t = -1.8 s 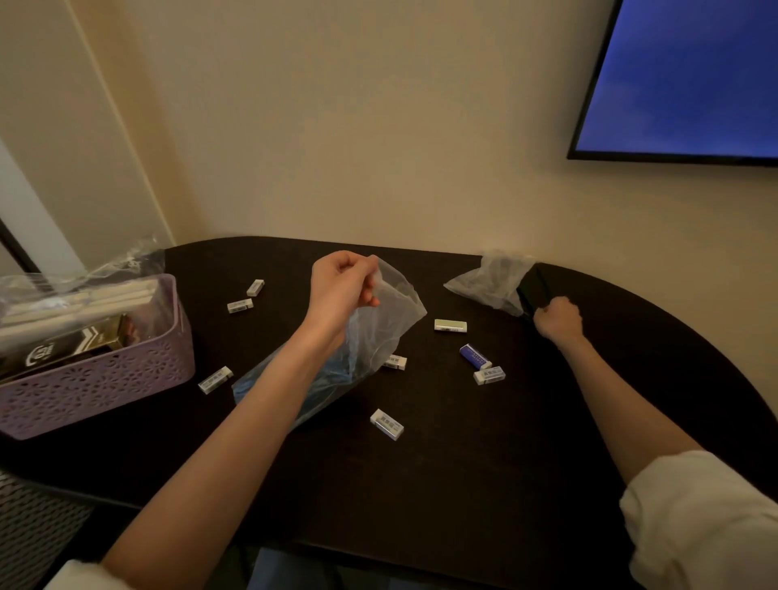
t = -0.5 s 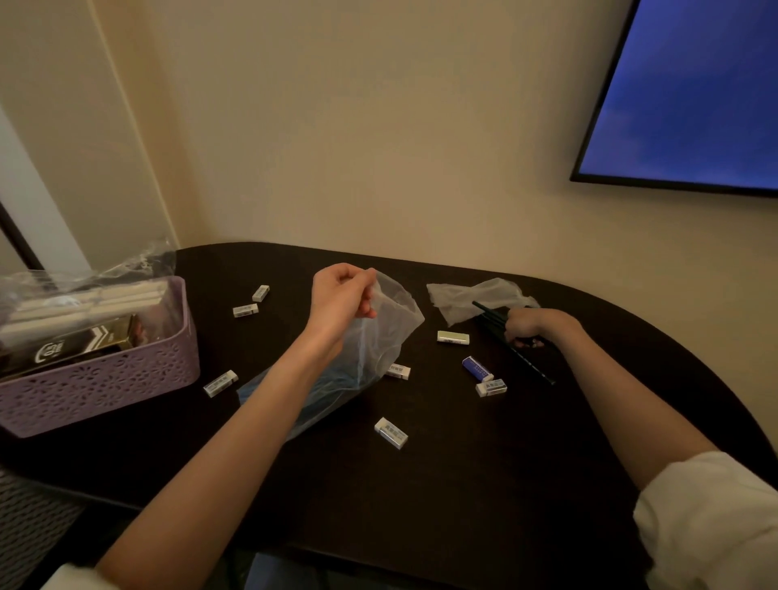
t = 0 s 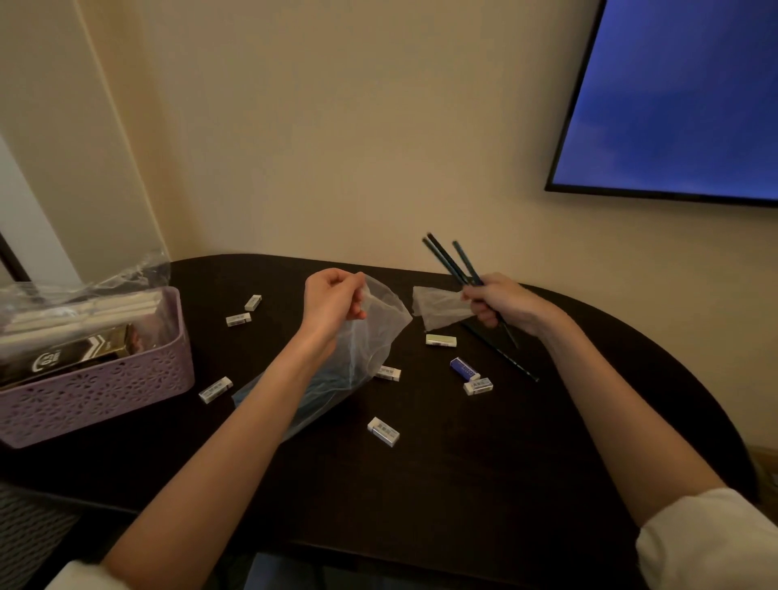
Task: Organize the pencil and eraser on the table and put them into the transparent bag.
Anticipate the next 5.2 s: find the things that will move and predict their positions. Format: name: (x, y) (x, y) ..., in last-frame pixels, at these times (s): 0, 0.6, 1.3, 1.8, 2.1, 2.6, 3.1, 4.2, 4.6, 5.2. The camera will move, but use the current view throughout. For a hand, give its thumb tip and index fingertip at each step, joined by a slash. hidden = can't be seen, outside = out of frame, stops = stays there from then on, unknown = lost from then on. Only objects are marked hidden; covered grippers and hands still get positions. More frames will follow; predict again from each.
large transparent plastic bag: (346, 353) (321, 345) (285, 339) (296, 343) (327, 348) (340, 368) (338, 367) (290, 343) (267, 334) (263, 316)
bunch of dark green pencils: (463, 277) (455, 197) (342, 229) hidden hidden hidden hidden hidden hidden hidden
single dark green pencil: (501, 352) hidden hidden hidden hidden (482, 338) (460, 313) hidden hidden hidden
left hand: (361, 275)/(368, 282) (339, 248)/(345, 257) (279, 223)/(286, 231) (295, 234)/(303, 244) (333, 270)/(343, 279) (351, 303)/(358, 309) (351, 301)/(358, 307) (283, 239)/(292, 249) (242, 217)/(251, 225) (274, 350)/(271, 313)
right hand: (461, 288)/(460, 296) (426, 194)/(413, 217) (304, 210)/(310, 238) (345, 200)/(343, 227) (443, 284)/(439, 278) (483, 342)/(487, 336) (450, 294)/(450, 298) (337, 258)/(336, 257) (283, 291)/(286, 292) (268, 248)/(242, 259)

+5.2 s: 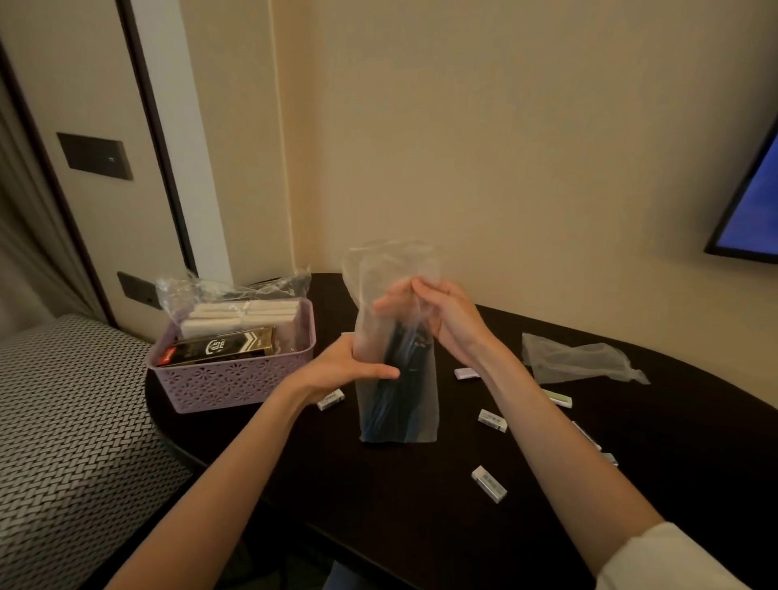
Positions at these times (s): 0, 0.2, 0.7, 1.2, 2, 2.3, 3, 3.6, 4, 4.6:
large transparent plastic bag: (395, 343) (395, 346) (389, 343) (386, 349) (398, 349) (402, 343) (408, 346) (410, 370) stops
left hand: (398, 377)/(397, 341) (402, 368)/(399, 341) (389, 350)/(386, 333) (382, 336)/(381, 320) (376, 297)/(384, 292) (370, 259)/(378, 259) (384, 302)/(387, 294) (367, 298)/(388, 300) (393, 308)/(396, 293) (400, 325)/(404, 305)
right hand: (413, 283)/(391, 290) (420, 289)/(403, 284) (404, 349)/(407, 333) (408, 336)/(402, 330) (422, 308)/(418, 297) (442, 258)/(429, 272) (433, 308)/(415, 307) (455, 305)/(442, 310) (441, 311)/(439, 309) (440, 322)/(434, 317)

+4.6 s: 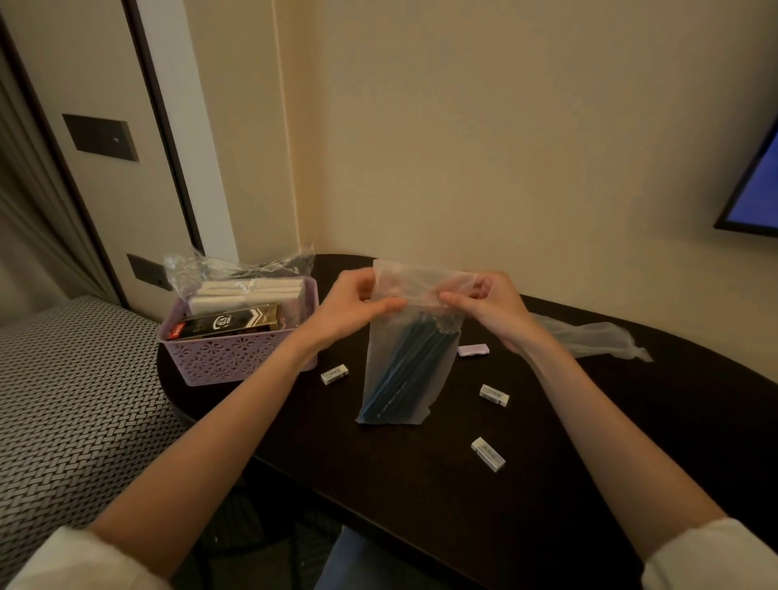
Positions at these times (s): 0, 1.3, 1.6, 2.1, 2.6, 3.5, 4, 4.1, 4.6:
large transparent plastic bag: (411, 342) (409, 358) (409, 361) (386, 324) (275, 273) (249, 310) (250, 311) (251, 311) (244, 311)
left hand: (401, 299)/(405, 279) (394, 322)/(391, 289) (392, 327)/(381, 294) (370, 353)/(376, 338) (234, 289)/(238, 271) (212, 324)/(213, 307) (233, 316)/(235, 309) (233, 320)/(236, 311) (212, 304)/(207, 290)
right hand: (441, 297)/(435, 291) (436, 318)/(447, 287) (427, 331)/(422, 311) (406, 288)/(405, 268) (305, 272)/(303, 261) (287, 303)/(273, 297) (293, 315)/(281, 308) (292, 316)/(282, 308) (269, 316)/(268, 295)

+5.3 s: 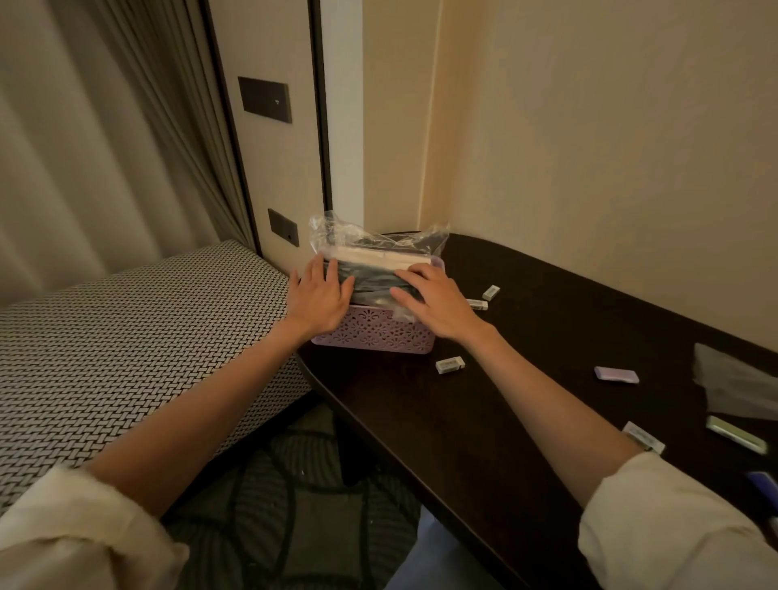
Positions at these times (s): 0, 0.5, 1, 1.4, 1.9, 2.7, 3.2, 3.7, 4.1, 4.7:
large transparent plastic bag: (370, 286) (370, 286) (349, 281) (358, 287) stops
small crumpled transparent bag: (735, 384) (735, 384) (735, 384) (735, 384) (753, 395) (619, 334) (576, 346) (544, 319) (556, 350) (546, 355)
blue eraser: (765, 488) (765, 488) (765, 488) (765, 488) (765, 488) (765, 488) (765, 488) (765, 488) (762, 487) (725, 430)
white eraser in printed sleeve: hidden hidden outside outside outside outside outside outside outside (747, 478)
left hand: (350, 277)/(331, 257) (352, 272)/(331, 253) (410, 285)/(408, 266) (563, 339)/(568, 311) (643, 380)/(657, 349) (632, 345)/(644, 302) (668, 339)/(679, 307) (588, 287)/(587, 286) (597, 342)/(598, 342) (600, 337)/(599, 337)
right hand: (396, 288)/(398, 271) (400, 279)/(395, 267) (480, 293)/(482, 272) (641, 373)/(649, 346) (775, 426)/(750, 384) (702, 341)/(683, 335) (671, 335)/(651, 326) (726, 424)/(737, 408) (740, 475)/outside (729, 403)/(708, 423)

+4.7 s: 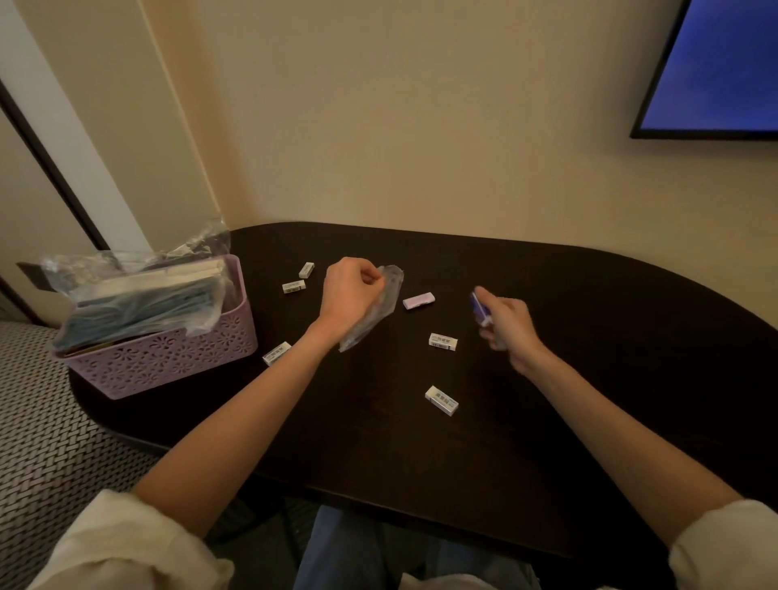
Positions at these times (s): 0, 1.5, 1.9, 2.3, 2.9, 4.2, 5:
small crumpled transparent bag: (378, 304) (372, 295) (377, 309) (391, 311) (389, 316) (384, 315) (382, 319)
blue eraser: (481, 309) (407, 293) (361, 338) (367, 342) (368, 342) hidden hidden
white eraser in printed sleeve: (441, 400) (441, 400) (441, 400) (441, 400) (447, 333) hidden hidden
light green eraser: (498, 308) (498, 308) (498, 308) (498, 308) (498, 308) (498, 308) (423, 287)
left hand: (383, 275)/(383, 275) (388, 267)/(391, 271) (380, 260)/(385, 267) (376, 281)/(382, 284) (374, 284)/(378, 287) (376, 279)/(381, 280) (358, 293)/(363, 296)
right hand: (474, 289)/(470, 309) (406, 262)/(389, 269) (413, 237)/(390, 265) (420, 376)/(433, 358) (435, 338)/(433, 324) (421, 302)/(402, 295) (429, 291)/(421, 280)

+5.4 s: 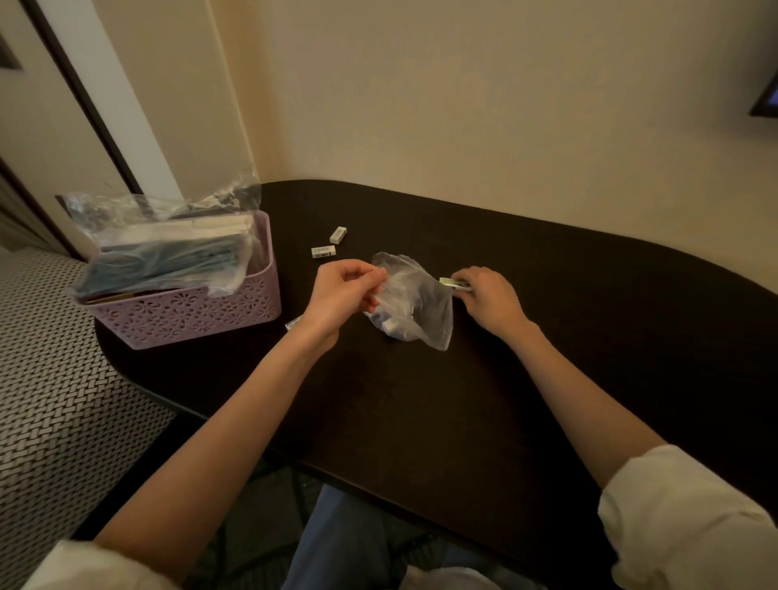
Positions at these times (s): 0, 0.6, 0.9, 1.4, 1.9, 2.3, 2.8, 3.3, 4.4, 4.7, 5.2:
small crumpled transparent bag: (411, 302) (409, 304) (410, 304) (409, 306) (406, 314) (400, 301) (345, 267) (249, 310) (259, 310) (277, 301) (283, 290)
light green eraser: (455, 283) (427, 292) (428, 300) hidden hidden hidden hidden hidden hidden hidden hidden
pale purple eraser: (455, 290) (431, 351) (420, 374) (419, 375) (421, 299) (415, 307) hidden hidden hidden hidden hidden
white eraser in printed sleeve: (293, 324) (293, 324) (293, 324) (293, 324) (293, 324) (293, 324) (293, 324) (293, 324) (311, 313) hidden hidden
left hand: (381, 273)/(388, 275) (408, 270)/(414, 270) (402, 267)/(407, 264) (389, 267)/(393, 264) (386, 276)/(392, 273) (381, 260)/(387, 259) (300, 191)/(309, 192) (216, 244)/(222, 252) (252, 241)/(258, 242) (263, 241)/(270, 243) (276, 233)/(282, 236)
right hand: (454, 289)/(451, 275) (427, 301)/(427, 308) (428, 307)/(426, 312) (422, 377)/(405, 360) (419, 310)/(420, 296) (412, 314)/(414, 294) (388, 235)/(356, 201) (329, 286)/(316, 274) (289, 293)/(286, 284) (348, 251)/(343, 239) (320, 262)/(310, 255)

